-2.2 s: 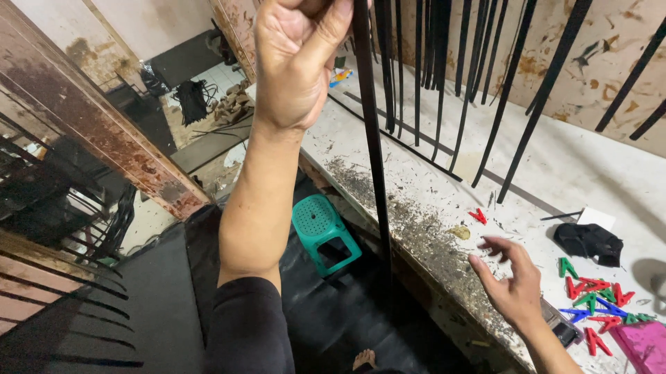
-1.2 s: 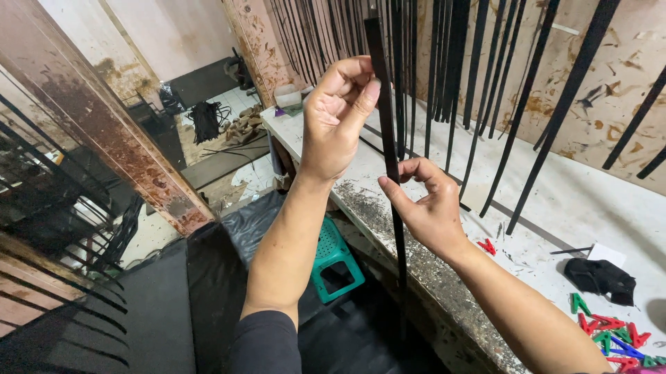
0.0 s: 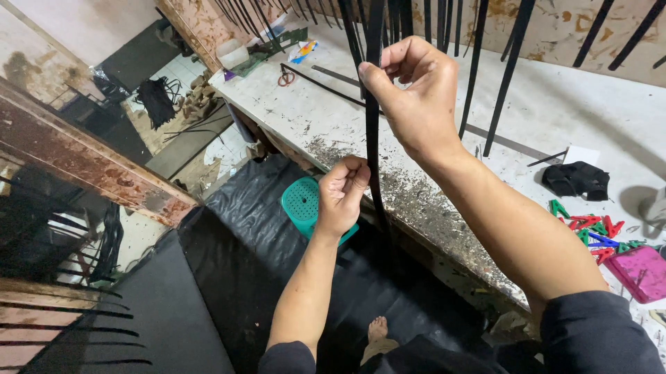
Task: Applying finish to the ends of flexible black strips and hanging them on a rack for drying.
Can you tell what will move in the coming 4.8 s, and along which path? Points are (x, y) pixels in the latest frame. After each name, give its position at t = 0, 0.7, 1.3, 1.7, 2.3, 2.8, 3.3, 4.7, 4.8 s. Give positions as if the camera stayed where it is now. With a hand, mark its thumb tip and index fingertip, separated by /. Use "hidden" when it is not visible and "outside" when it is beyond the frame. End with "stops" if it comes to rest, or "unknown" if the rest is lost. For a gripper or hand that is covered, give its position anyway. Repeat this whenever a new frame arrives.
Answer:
flexible black strip: (373, 171) (376, 143) (352, 134) (366, 137) (389, 138) (401, 136) (432, 152) (453, 164) (453, 164)
thin metal applicator rod: hidden (630, 301) (630, 301) (630, 301) (630, 301) (630, 301) (630, 301) (587, 278) (586, 278)
left hand: (367, 170)/(370, 170) (370, 138)/(375, 141) (351, 131)/(360, 127) (366, 135)/(375, 132) (387, 143)/(396, 135) (394, 158)/(400, 147) (416, 179)/(426, 167) (443, 177)/(451, 172) (442, 177)/(449, 172)
right hand: (365, 64)/(380, 69) (435, 79)/(405, 114) (499, 229)/(499, 247) (540, 254)/(533, 265) unknown

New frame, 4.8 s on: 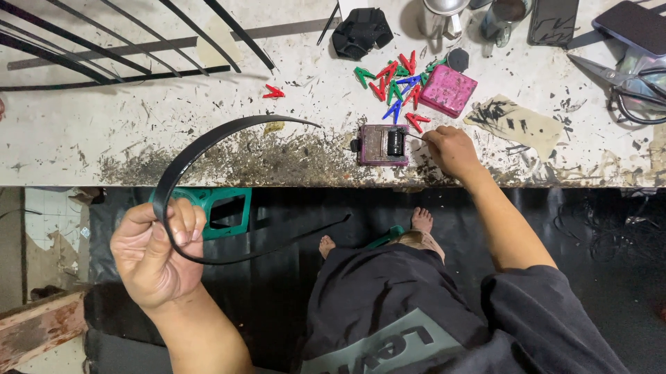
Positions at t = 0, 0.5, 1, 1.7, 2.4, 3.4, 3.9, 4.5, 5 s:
flexible black strip: (161, 197) (167, 213) (178, 224) (190, 223) (192, 222) (191, 224) (190, 223) (180, 230) (177, 232)
thin metal applicator rod: (416, 136) (394, 156) (279, 215) (228, 239) (209, 250) (206, 241) (207, 243) (198, 266) (192, 266)
left hand: (162, 229)/(166, 213) (163, 227)/(164, 202) (167, 229)/(174, 203) (182, 227)/(184, 201) (183, 222)/(182, 197) (181, 224)/(186, 202) (179, 226)/(186, 203) (171, 228)/(181, 207) (165, 223)/(178, 200)
right hand: (431, 142)/(425, 139) (410, 163)/(402, 163) (325, 220)/(315, 213) (281, 238)/(270, 224) (270, 246)/(255, 238) (270, 234)/(248, 233) (261, 240)/(260, 246) (264, 252)/(239, 255) (259, 256)/(233, 257)

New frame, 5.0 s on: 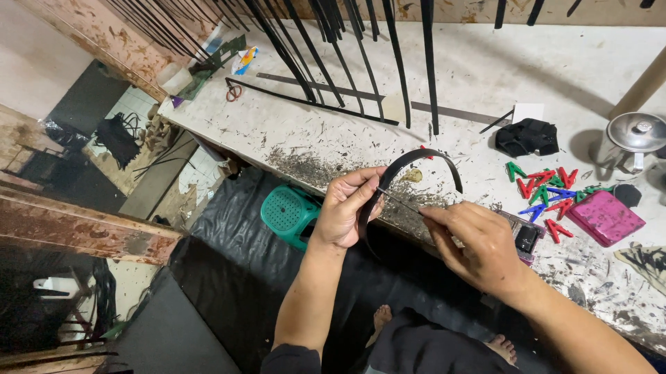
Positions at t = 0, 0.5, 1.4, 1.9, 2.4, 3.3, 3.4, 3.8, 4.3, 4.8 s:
thin metal applicator rod: (403, 202) (387, 214) (392, 190) (384, 199) (386, 205) (394, 193) (395, 188) (401, 175) (395, 180) (380, 201)
right hand: (431, 225)/(418, 215) (418, 225)/(408, 222) (403, 198)/(394, 195) (396, 208)/(386, 206) (395, 207)/(385, 209) (404, 194)/(394, 194) (405, 190)/(395, 189) (411, 183)/(402, 180) (403, 186)/(397, 183) (392, 200)/(383, 201)

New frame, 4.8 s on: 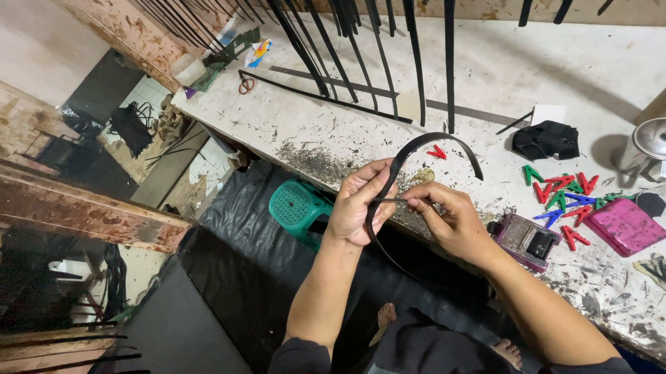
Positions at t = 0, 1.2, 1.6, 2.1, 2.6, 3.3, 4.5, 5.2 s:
flexible black strip: (384, 189) (375, 192) (374, 188) (366, 181) (367, 178) (366, 180) stops
thin metal applicator rod: (398, 201) (384, 221) (386, 226) (391, 197) (416, 167) (398, 164) (389, 167) (383, 178)
left hand: (386, 173)/(399, 163) (377, 175)/(389, 163) (376, 171)/(389, 160) (367, 165)/(379, 151) (366, 168)/(380, 153) (366, 173)/(379, 158) stops
right hand: (410, 199)/(401, 200) (401, 221)/(395, 225) (401, 222)/(393, 226) (406, 200)/(396, 202) (428, 182)/(419, 177) (405, 178)/(398, 172) (393, 176)/(388, 169) (385, 183)/(382, 178)

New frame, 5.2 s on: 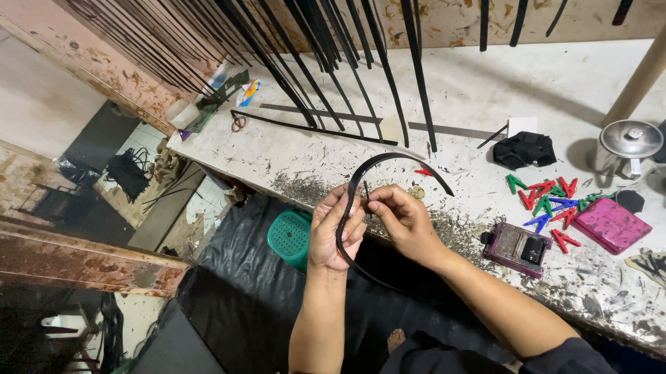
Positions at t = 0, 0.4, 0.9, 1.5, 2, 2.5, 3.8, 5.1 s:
flexible black strip: (349, 204) (353, 204) (352, 204) (351, 205) (352, 205) (351, 208) (309, 202) (315, 220)
thin metal applicator rod: (367, 197) (375, 186) (372, 191) (380, 182) (373, 184) (368, 196) (358, 248) (406, 220)
left hand: (347, 197)/(358, 183) (351, 197)/(362, 183) (350, 197)/(361, 183) (350, 199)/(361, 186) (352, 199)/(362, 185) (349, 198)/(359, 185) (310, 203)/(312, 183) (314, 211)/(317, 197)
right hand: (369, 202)/(366, 198) (375, 197)/(372, 190) (372, 200)/(370, 194) (378, 193)/(375, 188) (371, 191)/(369, 185) (374, 201)/(371, 196) (368, 243)/(364, 246) (413, 232)/(410, 227)

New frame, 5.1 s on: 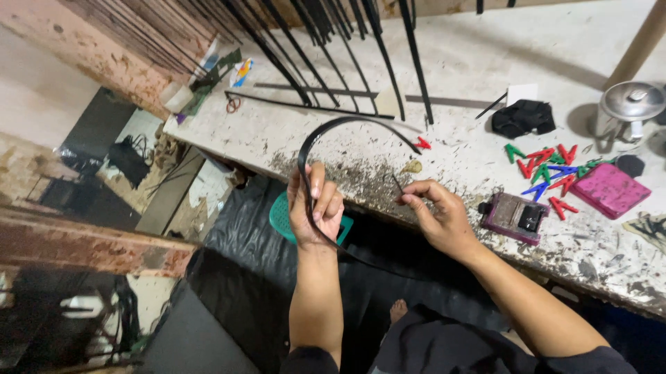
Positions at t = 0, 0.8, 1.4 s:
flexible black strip: (306, 187) (260, 167) (219, 163)
thin metal applicator rod: (399, 185) (359, 212) (353, 209)
left hand: (305, 178)/(307, 163) (252, 155)/(245, 129) (215, 144)/(187, 117)
right hand: (406, 197)/(403, 192) (359, 221)/(357, 222) (359, 218)/(359, 221)

